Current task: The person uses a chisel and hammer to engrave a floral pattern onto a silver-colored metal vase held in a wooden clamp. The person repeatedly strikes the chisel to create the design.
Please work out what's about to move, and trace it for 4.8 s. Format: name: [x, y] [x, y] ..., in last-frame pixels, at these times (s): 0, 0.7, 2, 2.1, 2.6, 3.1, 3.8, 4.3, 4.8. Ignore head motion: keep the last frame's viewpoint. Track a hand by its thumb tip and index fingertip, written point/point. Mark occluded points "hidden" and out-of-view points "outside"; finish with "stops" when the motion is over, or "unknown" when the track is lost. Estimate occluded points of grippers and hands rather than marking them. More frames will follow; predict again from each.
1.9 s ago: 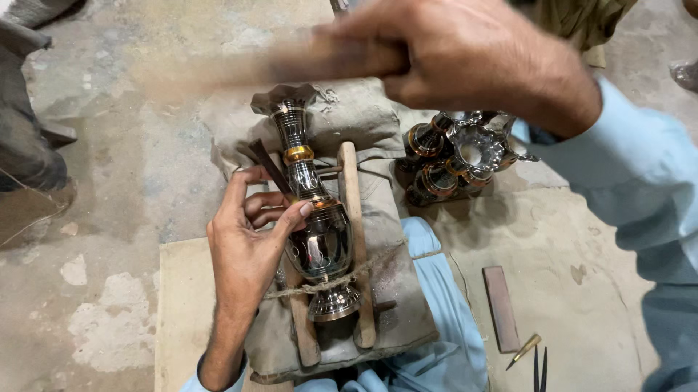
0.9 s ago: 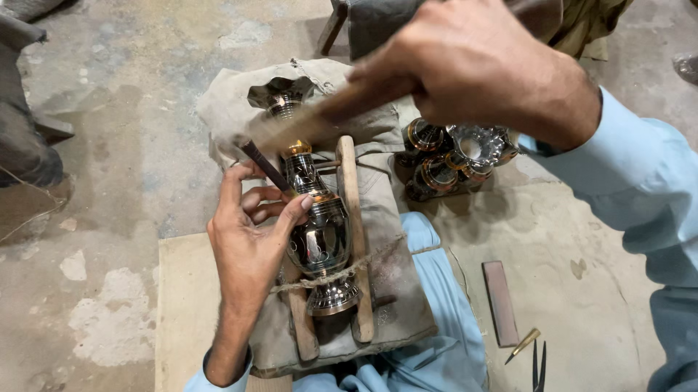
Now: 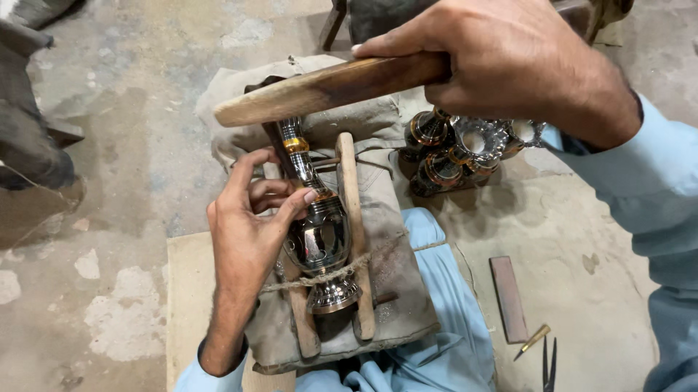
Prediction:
flat wooden mallet stick: [360, 83] [403, 123] [425, 189] [418, 184] [410, 70] [370, 49] [285, 57] [303, 65] [371, 109]
dark metal chisel: [284, 158] [324, 160] [300, 162] [301, 163] [303, 165] [282, 170] [258, 182] [261, 185] [276, 171]
left hand: [308, 192]/[277, 154] [323, 204]/[312, 155] [308, 205]/[292, 151] [308, 205]/[296, 151] [306, 204]/[294, 153] [300, 203]/[277, 160] [289, 208]/[251, 175] [294, 211]/[257, 179] [300, 205]/[270, 166]
right hand: [440, 85]/[363, 46] [459, 153]/[424, 102] [474, 213]/[441, 170] [461, 205]/[431, 166] [471, 133]/[443, 61] [445, 89]/[394, 23] [392, 72]/[312, 17] [413, 82]/[344, 32] [451, 110]/[381, 79]

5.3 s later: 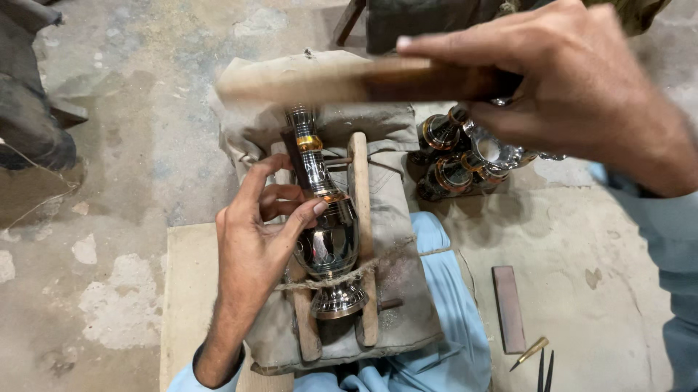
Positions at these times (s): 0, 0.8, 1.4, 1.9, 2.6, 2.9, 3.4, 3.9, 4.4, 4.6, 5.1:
flat wooden mallet stick: [393, 81] [445, 64] [437, 156] [483, 250] [417, 198] [381, 182] [397, 192] [451, 195] [436, 190] [428, 202] [461, 157]
dark metal chisel: [298, 166] [323, 166] [359, 182] [378, 231] [266, 232] [284, 234] [289, 227] [298, 184] [358, 189] [364, 195] [366, 199]
silver vase with gold bands: [324, 207] [324, 207] [324, 207] [324, 207] [324, 207] [333, 195] [336, 198] [330, 209] stops
left hand: [316, 202]/[293, 162] [327, 208]/[313, 160] [336, 216]/[351, 169] [310, 225]/[376, 217] [275, 260]/[267, 218] [290, 265]/[284, 224] [299, 255]/[289, 218] [314, 218]/[290, 171] [345, 217]/[355, 173] [346, 227]/[361, 182] [347, 228]/[365, 185]
right hand: [475, 94]/[421, 45] [483, 132]/[471, 51] [493, 188]/[477, 140] [495, 227]/[497, 213] [417, 258]/[398, 179] [394, 241]/[366, 163] [404, 260]/[398, 179] [424, 255]/[429, 236] [458, 234]/[464, 183] [468, 232]/[452, 184] [512, 197]/[503, 134]

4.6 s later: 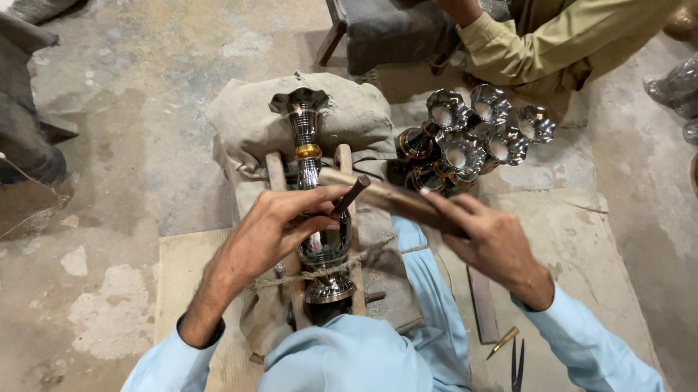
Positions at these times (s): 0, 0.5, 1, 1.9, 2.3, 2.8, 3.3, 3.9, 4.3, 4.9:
flat wooden mallet stick: [406, 205] [434, 163] [396, 117] [336, 147] [368, 156] [431, 184] [441, 192] [460, 218] [477, 162] [436, 162]
dark metal chisel: [348, 198] [350, 201] [328, 192] [298, 209] [333, 199] [346, 187] [372, 208] [372, 219] [364, 196] [354, 183]
left hand: [331, 228]/[345, 186] [333, 229]/[349, 188] [327, 220]/[321, 181] [318, 227]/[287, 199] [325, 222]/[326, 186] [335, 218]/[344, 175] [339, 230]/[372, 199] [334, 234]/[371, 208] [339, 226]/[363, 185] [337, 213]/[350, 170]
right hand: [442, 232]/[427, 188] [479, 198]/[469, 142] [459, 177]/[441, 111] [398, 132]/[339, 102] [438, 171]/[420, 126] [462, 241]/[460, 190] [451, 248]/[467, 207] [464, 247]/[477, 224] [468, 231]/[473, 201] [487, 196]/[465, 143]

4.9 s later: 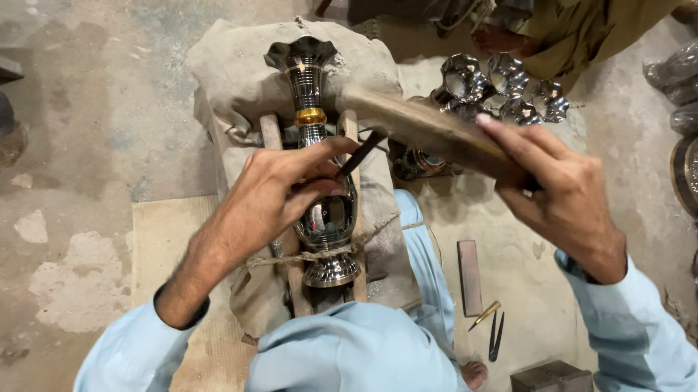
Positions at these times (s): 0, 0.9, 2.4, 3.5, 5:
flat wooden mallet stick: [447, 136] [408, 43] [355, 88] [279, 46] [408, 36]
dark metal chisel: [359, 156] [318, 137] [287, 159] [264, 160] [322, 152]
left hand: [338, 189]/[356, 141] [320, 172]/[308, 122] [310, 180]/[278, 146] [302, 178]/[264, 154] [315, 184]/[313, 139]
right hand: [496, 176]/[483, 116] [461, 109]/[441, 54] [444, 88]/[382, 22] [386, 57]/outside [460, 122]/[451, 44]

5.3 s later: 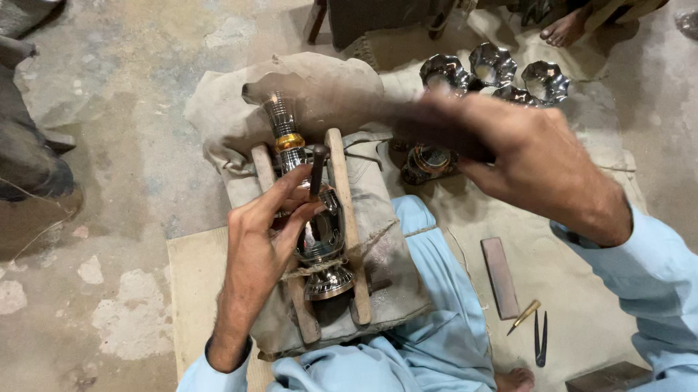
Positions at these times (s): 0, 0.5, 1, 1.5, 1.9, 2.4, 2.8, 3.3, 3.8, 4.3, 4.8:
flat wooden mallet stick: [387, 114] [402, 150] [416, 171] [507, 140] [451, 127] [411, 145] [419, 135] [375, 99] [263, 71] [231, 149] [333, 122]
dark metal chisel: [316, 176] [343, 183] [349, 188] [302, 170] [326, 174] [330, 183] [339, 176] [325, 172] [294, 184] [269, 202] [285, 185]
left hand: [311, 205]/[309, 163] [327, 213]/[331, 175] [331, 220]/[344, 176] [314, 198]/[298, 152] [318, 209]/[317, 159] [324, 209]/[329, 160] [324, 207]/[333, 164] [315, 206]/[314, 165] [312, 208]/[284, 177] [302, 214]/[263, 196] [313, 205]/[275, 176]
right hand: [456, 151]/[423, 97] [447, 180]/[443, 137] [460, 197]/[452, 169] [456, 218]/[464, 175] [425, 219]/[430, 201] [453, 173]/[463, 141] [442, 168]/[444, 139] [445, 146]/[442, 112] [383, 116]/[367, 83] [356, 115]/[323, 99] [427, 117]/[401, 92]

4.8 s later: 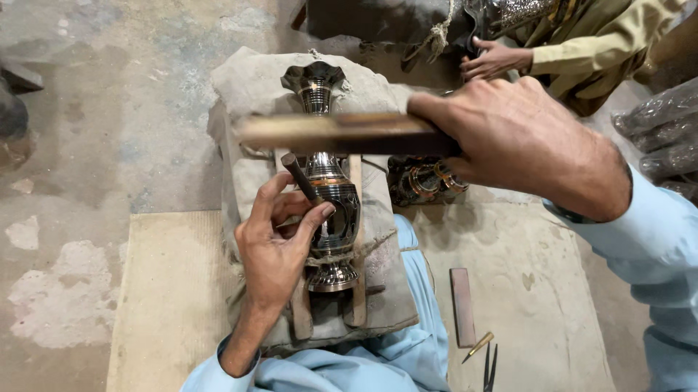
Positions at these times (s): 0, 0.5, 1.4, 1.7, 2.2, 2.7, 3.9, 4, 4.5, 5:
flat wooden mallet stick: [365, 134] [341, 138] [331, 105] [386, 87] [410, 184] [423, 139] [447, 206] [541, 230] [517, 293] [416, 212]
dark metal chisel: [303, 183] [304, 193] [317, 188] [320, 187] [331, 191] [336, 189] [383, 212] [383, 217] [389, 251] [276, 200]
left hand: [326, 208]/[297, 172] [323, 213]/[292, 178] [329, 215]/[311, 180] [329, 218]/[310, 178] [335, 221]/[324, 177] [337, 220]/[331, 178] [346, 233]/[383, 201] [349, 235]/[385, 206] [334, 236]/[382, 236] [277, 226]/[280, 182]
right hand: [453, 149]/[435, 123] [448, 132]/[428, 109] [438, 160]/[422, 104] [458, 164]/[431, 85] [451, 208]/[425, 155] [475, 178]/[454, 118] [470, 227]/[481, 206] [476, 229]/[497, 211] [461, 242]/[474, 233] [407, 268]/[396, 209]

